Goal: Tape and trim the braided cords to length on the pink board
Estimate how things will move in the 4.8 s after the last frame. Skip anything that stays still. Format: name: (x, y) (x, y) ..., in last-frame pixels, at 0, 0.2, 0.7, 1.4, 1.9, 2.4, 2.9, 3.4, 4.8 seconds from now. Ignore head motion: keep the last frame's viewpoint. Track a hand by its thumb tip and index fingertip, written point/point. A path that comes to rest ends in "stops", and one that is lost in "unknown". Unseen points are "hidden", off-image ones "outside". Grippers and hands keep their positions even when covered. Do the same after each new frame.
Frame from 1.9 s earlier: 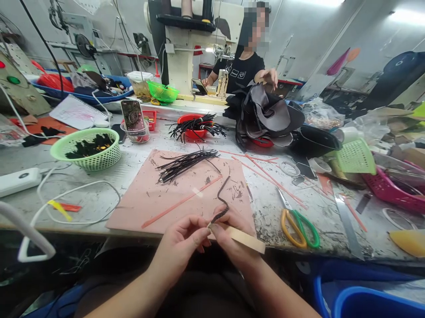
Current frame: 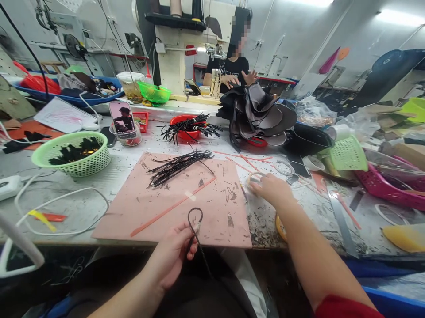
scissors with yellow and green handles: (282, 226) (284, 218) (249, 258) (239, 267) (236, 245) (292, 212) stops
black braided cord: (195, 215) (196, 211) (194, 210) (194, 214) (193, 214) (183, 194) (187, 181) (168, 170) hidden
black braided cord: hidden hidden hidden hidden (204, 220) (205, 205) (205, 208) hidden hidden
bunch of black cords with taped ends: (178, 165) (178, 165) (178, 165) (178, 165) (178, 165) (178, 165) (178, 165) (170, 170) (174, 173)
left hand: (200, 225)/(195, 232) (202, 223)/(198, 229) (198, 225)/(193, 231) (198, 230)/(194, 233) (198, 209)/(194, 211) (190, 192)/(187, 193) (187, 176)/(186, 178) (149, 185)/(147, 184) (142, 177)/(143, 183)
right hand: (256, 184)/(262, 187) (289, 218)/(288, 212) (248, 268)/(238, 241) (233, 285)/(217, 259) (225, 249)/(218, 246) (288, 208)/(298, 204) (212, 211)/(208, 212) (195, 165)/(189, 168) (191, 181)/(178, 170)

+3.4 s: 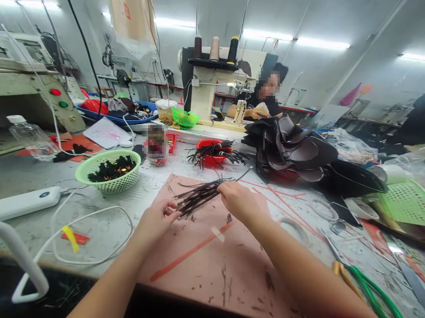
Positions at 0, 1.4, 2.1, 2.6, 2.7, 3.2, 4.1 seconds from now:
bunch of black cords with taped ends: (199, 195) (202, 198) (203, 199) (202, 200) (201, 200) (201, 201) (210, 198)
left hand: (180, 212)/(177, 210) (170, 199)/(169, 206) (170, 199)/(170, 206) (171, 199)/(170, 206) (171, 199)/(170, 206) (170, 199)/(170, 206) outside/(230, 268)
right hand: (227, 194)/(220, 196) (219, 210)/(206, 196) (217, 211)/(205, 199) (216, 209)/(204, 194) (215, 209)/(202, 193) (214, 209)/(202, 194) outside

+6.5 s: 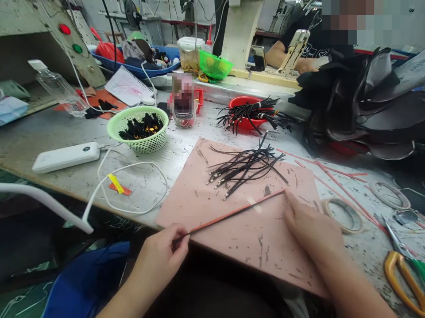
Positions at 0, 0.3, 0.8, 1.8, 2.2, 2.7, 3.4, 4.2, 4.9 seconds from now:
roll of masking tape: (342, 215) (342, 215) (335, 206) (365, 307) outside outside outside outside hidden
black braided cord: (234, 214) (235, 213) (248, 218) (300, 239) (292, 229) (301, 237) (308, 242) (364, 268) (358, 260)
right hand: (289, 207)/(286, 191) (288, 206)/(285, 189) (355, 228)/(340, 220) (296, 265)/(301, 259) (329, 298)/(329, 306) (301, 278)/(306, 261) (301, 284)/(303, 285) unknown

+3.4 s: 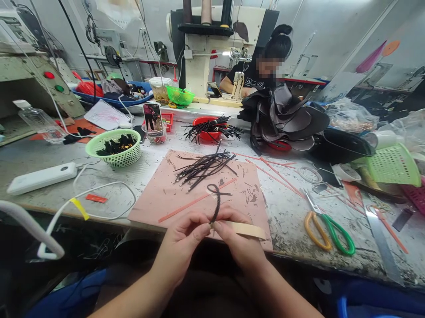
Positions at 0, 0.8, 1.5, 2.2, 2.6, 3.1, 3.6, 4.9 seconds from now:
roll of masking tape: (244, 231) (248, 228) (251, 226) (249, 226) (257, 239) (270, 187) (275, 191) (275, 191)
scissors with yellow and green handles: (323, 224) (323, 224) (323, 224) (323, 224) (323, 224) (323, 224) (321, 221) (246, 244)
black braided cord: (218, 200) (235, 203) (243, 204) (247, 203) (238, 225) (222, 206) (217, 191) (213, 189)
left hand: (209, 224)/(207, 229) (216, 226)/(216, 231) (220, 227)/(222, 228) (221, 223)/(218, 232) (219, 220)/(214, 235) (220, 215)/(216, 225) (218, 213)/(217, 222) (210, 205)/(209, 209)

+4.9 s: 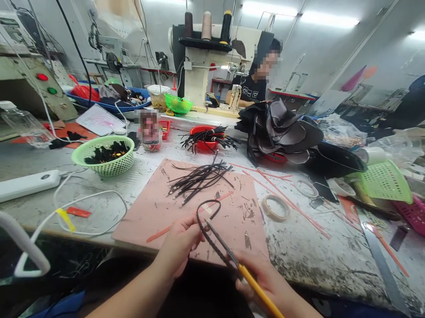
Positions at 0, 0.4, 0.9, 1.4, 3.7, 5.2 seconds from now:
scissors with yellow and green handles: (246, 274) (236, 220) (313, 231) (321, 240) stops
black braided cord: (210, 207) (184, 195) hidden hidden hidden hidden
black braided cord: hidden (177, 231) (157, 216) (186, 213) (196, 223) (200, 215)
left hand: (206, 225)/(205, 229) (189, 194)/(186, 201) (164, 195)/(162, 202) (176, 217)/(177, 225) unknown
right hand: (233, 274)/(222, 262) (227, 206)/(217, 213) (306, 225)/(322, 222) (200, 196)/(195, 185) (237, 209)/(235, 196) (238, 199)/(234, 195)

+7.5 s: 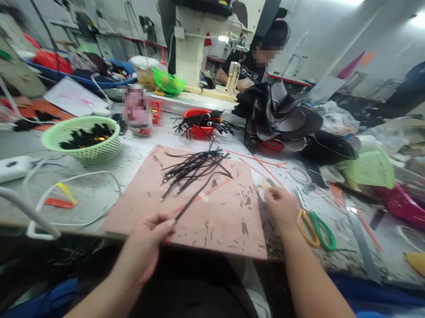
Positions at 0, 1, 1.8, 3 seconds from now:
roll of masking tape: (268, 189) hidden (269, 251) (263, 254)
black braided cord: (194, 196) (245, 214) (250, 216) (244, 211)
left hand: (177, 221)/(171, 222) (232, 246)/(226, 251) (234, 249)/(227, 251) (226, 239)/(222, 241)

